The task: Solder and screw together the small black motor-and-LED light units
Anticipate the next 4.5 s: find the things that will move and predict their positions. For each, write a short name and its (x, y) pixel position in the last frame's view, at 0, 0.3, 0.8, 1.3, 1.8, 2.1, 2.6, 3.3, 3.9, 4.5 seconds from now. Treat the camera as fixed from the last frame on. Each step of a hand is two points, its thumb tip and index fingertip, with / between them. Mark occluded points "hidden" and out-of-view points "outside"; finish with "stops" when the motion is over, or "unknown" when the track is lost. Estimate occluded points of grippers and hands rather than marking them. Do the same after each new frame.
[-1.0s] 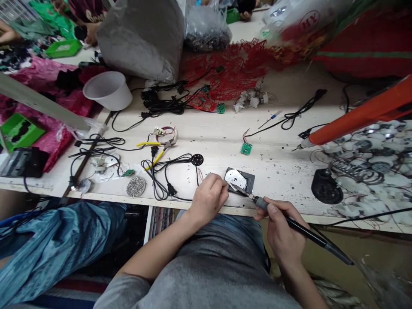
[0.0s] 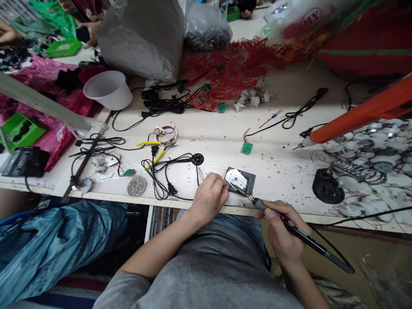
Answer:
black and grey soldering iron: (291, 226) (296, 228) (366, 254) (380, 253) (393, 259) (291, 240) (278, 237) (290, 243) (280, 241) (282, 240)
right hand: (266, 208)/(263, 204) (276, 212)/(272, 207) (339, 223)/(342, 217) (357, 221)/(358, 220) (371, 231)/(370, 231) (270, 220)/(266, 214) (259, 215)/(254, 211) (269, 220)/(266, 215) (259, 217)/(254, 213) (261, 217)/(255, 213)

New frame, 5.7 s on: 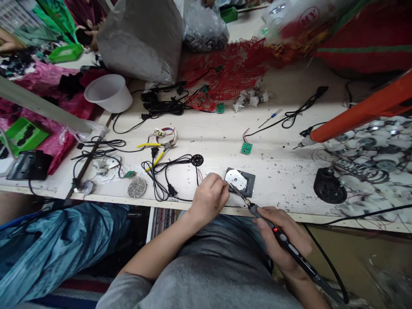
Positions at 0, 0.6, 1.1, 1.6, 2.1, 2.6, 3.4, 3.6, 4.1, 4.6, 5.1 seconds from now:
black and grey soldering iron: (283, 238) (389, 262) outside (405, 200) stops
white LED plate with motor: (236, 179) (236, 178) (235, 180) (235, 180) (230, 176) (229, 176) (240, 178) (240, 183) (240, 184) (240, 184) (236, 182)
black square housing: (241, 182) (241, 182) (241, 182) (241, 182) (232, 181) (229, 181) (235, 183) stops
small green wired circuit board: hidden hidden hidden (209, 196) (209, 196) (209, 197) (216, 200) stops
left hand: (225, 185)/(228, 188) (225, 184)/(227, 187) (226, 185)/(228, 188) (210, 169)/(214, 168) (206, 174)/(213, 172) (212, 181)/(219, 174) (215, 188)/(220, 185) (216, 190)/(223, 188) (220, 192)/(233, 186) (215, 190)/(232, 187) (212, 183)/(228, 178)
right hand: (262, 217)/(257, 212) (352, 227)/(359, 221) (397, 185)/(403, 185) (288, 192)/(287, 191) (224, 174)/(228, 171) (224, 176)/(229, 170) (249, 184)/(246, 171) (249, 186)/(248, 176) (249, 185)/(245, 178) (247, 184)/(243, 177) (244, 183)/(240, 176)

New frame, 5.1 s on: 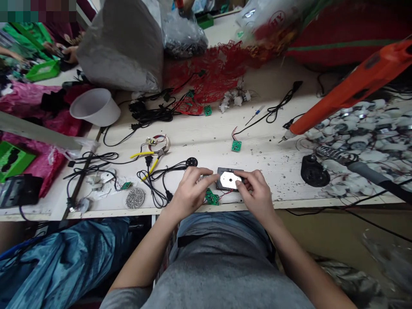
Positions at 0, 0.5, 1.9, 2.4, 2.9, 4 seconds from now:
orange electric screwdriver: (351, 86) (351, 86) (351, 86) hidden hidden (201, 167)
left hand: (208, 184)/(222, 177) (226, 177)/(235, 173) (227, 181)/(235, 189) (190, 179)/(200, 175) (178, 178)/(189, 172) (189, 185)/(193, 182)

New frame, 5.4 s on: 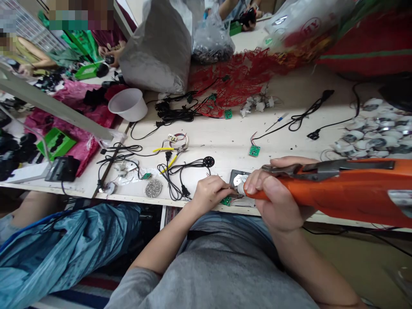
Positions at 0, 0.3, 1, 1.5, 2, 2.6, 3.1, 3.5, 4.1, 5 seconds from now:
orange electric screwdriver: (344, 189) (344, 186) (370, 185) (366, 188) (375, 168) (371, 173) (366, 173) (358, 168) (327, 158) (301, 149)
white LED plate with motor: (240, 183) (240, 183) (248, 185) (248, 179) stops
black square housing: (239, 184) (239, 184) (249, 183) (249, 181) (246, 181) (248, 182) stops
left hand: (235, 188)/(228, 190) (236, 188)/(226, 190) (254, 178)/(250, 179) (254, 182)/(245, 186) (232, 159)/(233, 161) (244, 186)/(250, 176) (250, 189)/(249, 172) (248, 187)/(250, 172) (249, 185)/(252, 174) (250, 185)/(250, 176)
right hand: (262, 174)/(271, 163) (269, 170)/(284, 160) (287, 170)/(301, 162) (289, 168)/(303, 160) (305, 155)/(318, 150) (293, 160)/(303, 155) (292, 160)/(301, 154) (285, 159)/(295, 151) (266, 155)/(275, 150) (281, 167)/(265, 144)

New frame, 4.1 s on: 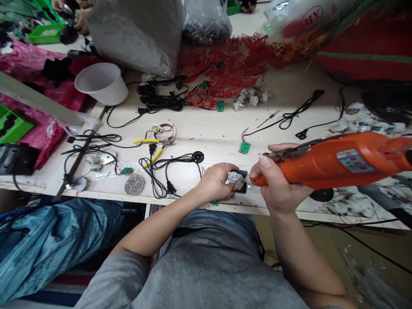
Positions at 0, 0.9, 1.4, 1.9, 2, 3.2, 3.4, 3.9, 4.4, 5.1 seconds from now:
orange electric screwdriver: (322, 163) (298, 153) (298, 159) (352, 157) (379, 180) (324, 194) (329, 196) (321, 188) (314, 176) (327, 177)
left hand: (237, 184)/(240, 172) (238, 183)/(238, 174) (237, 183)/(239, 173) (231, 186)/(237, 167) (222, 181)/(231, 166) (225, 184)/(224, 183) (226, 184)/(221, 187) (224, 181)/(225, 185) (221, 177)/(222, 179) (222, 179)/(218, 181)
right hand: (260, 157)/(269, 151) (277, 173)/(259, 144) (370, 180)/(265, 151) outside/(291, 140) unknown

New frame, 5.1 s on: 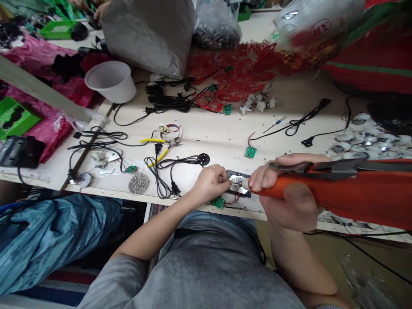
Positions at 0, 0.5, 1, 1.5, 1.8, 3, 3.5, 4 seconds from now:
orange electric screwdriver: (351, 188) (297, 158) (271, 144) (263, 144) (335, 172) hidden hidden hidden
left hand: (227, 182)/(224, 184) (229, 187)/(221, 188) (228, 187)/(222, 186) (229, 186)/(222, 187) (233, 186)/(227, 190) (242, 187)/(249, 179) (242, 188)/(247, 180) (239, 188)/(244, 172)

